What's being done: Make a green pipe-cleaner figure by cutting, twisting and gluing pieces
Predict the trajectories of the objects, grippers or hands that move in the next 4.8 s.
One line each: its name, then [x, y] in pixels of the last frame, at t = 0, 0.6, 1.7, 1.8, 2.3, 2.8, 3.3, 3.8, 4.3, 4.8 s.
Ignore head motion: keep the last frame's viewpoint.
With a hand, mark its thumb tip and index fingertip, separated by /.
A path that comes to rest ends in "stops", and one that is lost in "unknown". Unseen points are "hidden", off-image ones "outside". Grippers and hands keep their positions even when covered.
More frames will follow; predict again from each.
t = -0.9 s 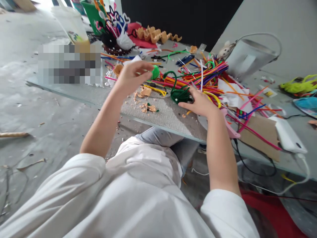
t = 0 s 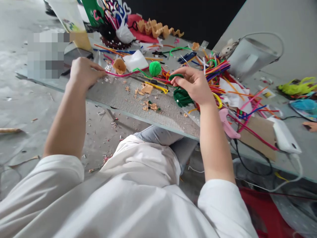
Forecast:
left hand: [104, 72]/[108, 71] [184, 77]/[185, 76] [179, 77]/[183, 69] [178, 76]/[182, 69] [175, 98]/[180, 96] [173, 112]/[177, 107] [191, 114]/[192, 117] [172, 36]/[173, 44] [180, 74]/[182, 66] [188, 70]/[188, 70]
right hand: [173, 78]/[168, 75] [187, 62]/[174, 70] [188, 61]/[175, 76] [191, 59]/[177, 76] [191, 63]/[178, 66] [193, 64]/[180, 67] [204, 61]/[188, 70] [200, 113]/[199, 115] [202, 91]/[198, 94] [192, 68]/[184, 66]

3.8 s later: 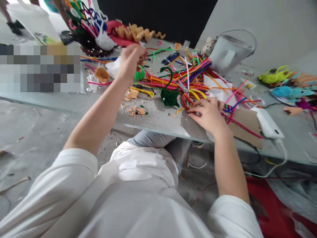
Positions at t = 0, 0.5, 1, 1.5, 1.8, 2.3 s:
left hand: [148, 40]/[151, 47] [163, 76]/[164, 68] [169, 72]/[170, 71] [167, 70]/[169, 72] [169, 73]/[169, 75] [169, 72]/[168, 72]
right hand: [188, 111]/[188, 114] [185, 90]/[183, 94] [172, 69]/[166, 68] [172, 70]/[166, 69] [172, 70]/[166, 70] [173, 72]/[169, 69]

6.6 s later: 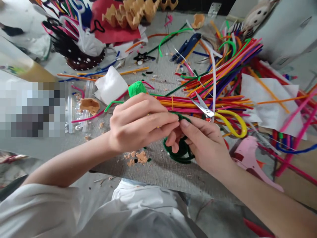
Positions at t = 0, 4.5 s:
left hand: [172, 126]/[175, 124] [96, 132]/[111, 129]
right hand: [178, 120]/[170, 134] [182, 138]/[173, 142]

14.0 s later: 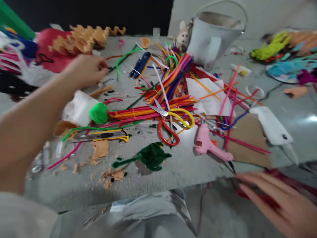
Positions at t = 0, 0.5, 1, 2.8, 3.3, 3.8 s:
black pipe-cleaner star: [109, 69] [116, 161] [159, 159] hidden hidden hidden
left hand: [108, 73]/[109, 71] [142, 173]/[156, 167] [170, 151]/[177, 144] unknown
right hand: [235, 181]/[230, 172] [211, 155]/[212, 144] [203, 154]/[211, 144] [199, 155]/[209, 144] [206, 156]/[210, 148] [210, 157]/[211, 152]

